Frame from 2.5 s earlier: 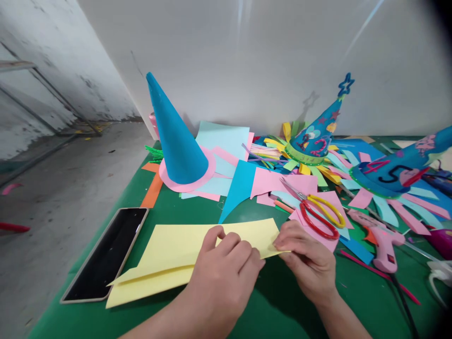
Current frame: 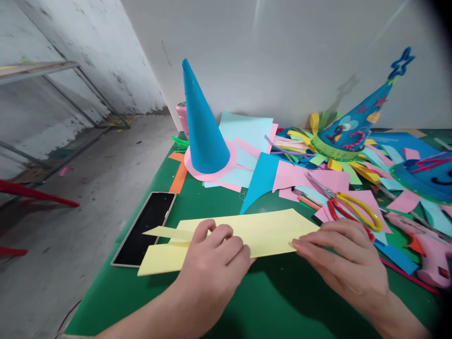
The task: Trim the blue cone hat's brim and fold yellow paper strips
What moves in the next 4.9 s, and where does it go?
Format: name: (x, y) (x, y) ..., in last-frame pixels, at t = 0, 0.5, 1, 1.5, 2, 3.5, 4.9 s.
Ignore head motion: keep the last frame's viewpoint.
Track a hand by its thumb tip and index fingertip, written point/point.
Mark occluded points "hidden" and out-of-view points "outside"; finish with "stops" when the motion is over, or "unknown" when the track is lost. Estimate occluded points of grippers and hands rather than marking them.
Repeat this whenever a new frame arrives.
large yellow paper sheet: (237, 234) (238, 228) (240, 231) (247, 229) (247, 227) (244, 224) (251, 226)
long yellow paper strip: (251, 245) (249, 246) (255, 246) (261, 246) (262, 244) (254, 235) hidden
left hand: (248, 252)/(249, 256) (239, 271)/(250, 257) (249, 258)/(254, 250) (254, 255)/(257, 260) (250, 250)/(255, 261) (246, 243)/(248, 243) (225, 243)/(229, 249)
right hand: (304, 244)/(298, 246) (314, 252)/(309, 252) (312, 249)/(308, 251) (314, 254)/(307, 253) (312, 251)/(304, 250) (282, 244)/(274, 241) (300, 242)/(290, 239)

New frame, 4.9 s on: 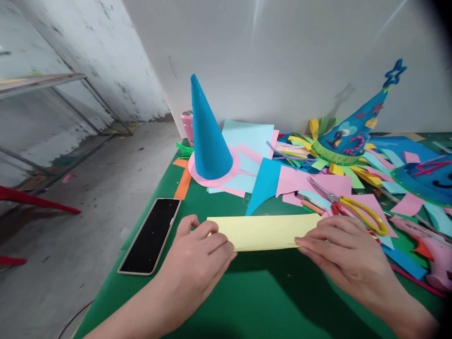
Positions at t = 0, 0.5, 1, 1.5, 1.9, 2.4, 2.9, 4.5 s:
large yellow paper sheet: (258, 231) (264, 231) (260, 226) (268, 233) (269, 251) (263, 251) (262, 254) (254, 255)
long yellow paper strip: hidden hidden hidden (282, 258) (279, 280) (264, 287) (276, 280) (286, 206)
left hand: (234, 248)/(238, 254) (211, 249)/(216, 257) (204, 225)/(208, 232) unknown
right hand: (307, 246)/(297, 243) (315, 245)/(305, 240) (320, 221)/(314, 214) (324, 256)/(310, 254) (300, 295)/(292, 286) (264, 300)/(256, 271) (271, 295)/(264, 269) (305, 281)/(296, 254)

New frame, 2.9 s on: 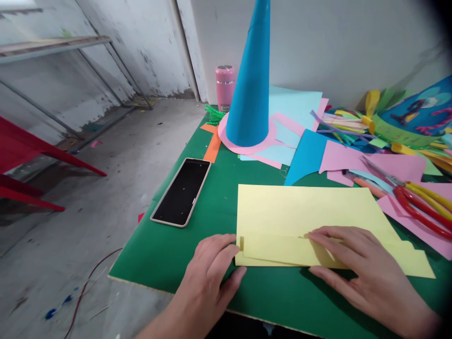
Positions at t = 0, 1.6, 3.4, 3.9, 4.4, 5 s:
large yellow paper sheet: (311, 221) (299, 222) (289, 226) (290, 227) (290, 226) (300, 229)
long yellow paper strip: (321, 252) (342, 177) stops
left hand: (236, 268)/(243, 252) (233, 261)/(243, 263) unknown
right hand: (315, 266)/(309, 238) (364, 258)/(352, 229) (412, 273)/(407, 280) (408, 268)/(415, 281) (401, 267)/(409, 260) (414, 274)/(412, 246)

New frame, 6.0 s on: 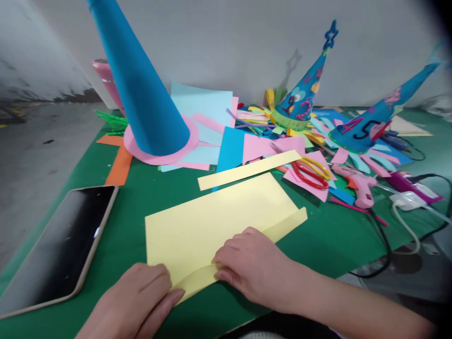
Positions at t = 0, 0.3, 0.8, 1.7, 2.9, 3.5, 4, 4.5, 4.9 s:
large yellow paper sheet: (220, 226) (228, 224) (230, 224) (225, 228) (215, 235) (211, 234) (212, 232) stops
left hand: (178, 291)/(174, 302) (179, 286)/(167, 311) (158, 288)/(144, 301) (237, 330)/(216, 280) (261, 317)/(239, 273) (245, 328)/(230, 268) (253, 317)/(237, 259) (299, 301)/(279, 245) (282, 283)/(277, 244)
right hand: (218, 273)/(225, 272) (219, 272)/(221, 275) (218, 271)/(219, 265) (250, 243)/(246, 227) (262, 236)/(272, 234) (255, 240)/(264, 237) (291, 221)/(289, 227) (293, 223)/(281, 214) (303, 234)/(289, 221)

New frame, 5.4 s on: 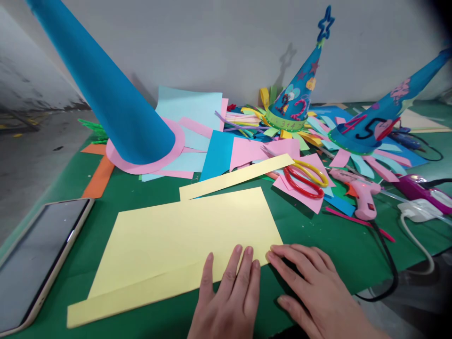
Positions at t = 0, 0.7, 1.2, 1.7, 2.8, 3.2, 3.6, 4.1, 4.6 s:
large yellow paper sheet: (189, 245) (209, 228) (200, 237) (198, 245) (198, 251) (205, 245) (191, 249) (187, 250) (196, 242)
left hand: (250, 292)/(260, 264) outside/(265, 266) (186, 275)/(183, 274) (184, 289)/(168, 302) (136, 292)/(124, 308) (88, 330)/(99, 315) outside/(246, 304) outside/(243, 303) outside/(239, 302)
right hand: (283, 297)/(268, 258) (284, 296)/(267, 268) (285, 292)/(267, 264) (285, 285)/(268, 259) (287, 286)/(268, 260) (286, 287)/(268, 262) (284, 282)/(268, 256) (280, 292)/(261, 264) outside/(226, 278)

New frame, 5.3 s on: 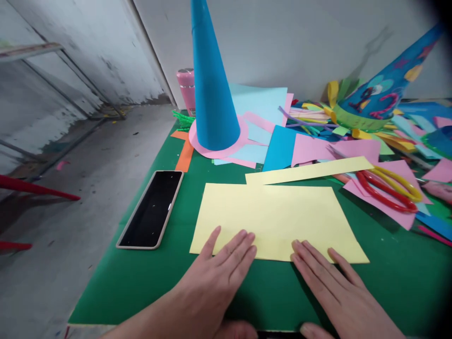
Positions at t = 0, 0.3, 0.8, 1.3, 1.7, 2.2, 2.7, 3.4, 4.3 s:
large yellow paper sheet: (274, 220) (276, 216) (273, 215) (270, 214) (267, 211) (264, 215) (259, 214) (261, 218) (279, 219)
left hand: outside/(262, 255) (233, 265)/(249, 243) (225, 263)/(250, 245) (247, 310)/(252, 254) (250, 318)/(252, 257) (237, 291)/(248, 255) unknown
right hand: (301, 318)/(291, 259) (318, 292)/(302, 249) (266, 333)/(250, 272) (269, 328)/(251, 271) (302, 334)/(279, 260) (333, 310)/(311, 245) (351, 274)/(345, 226) (376, 284)/(377, 239) (328, 319)/(316, 264)

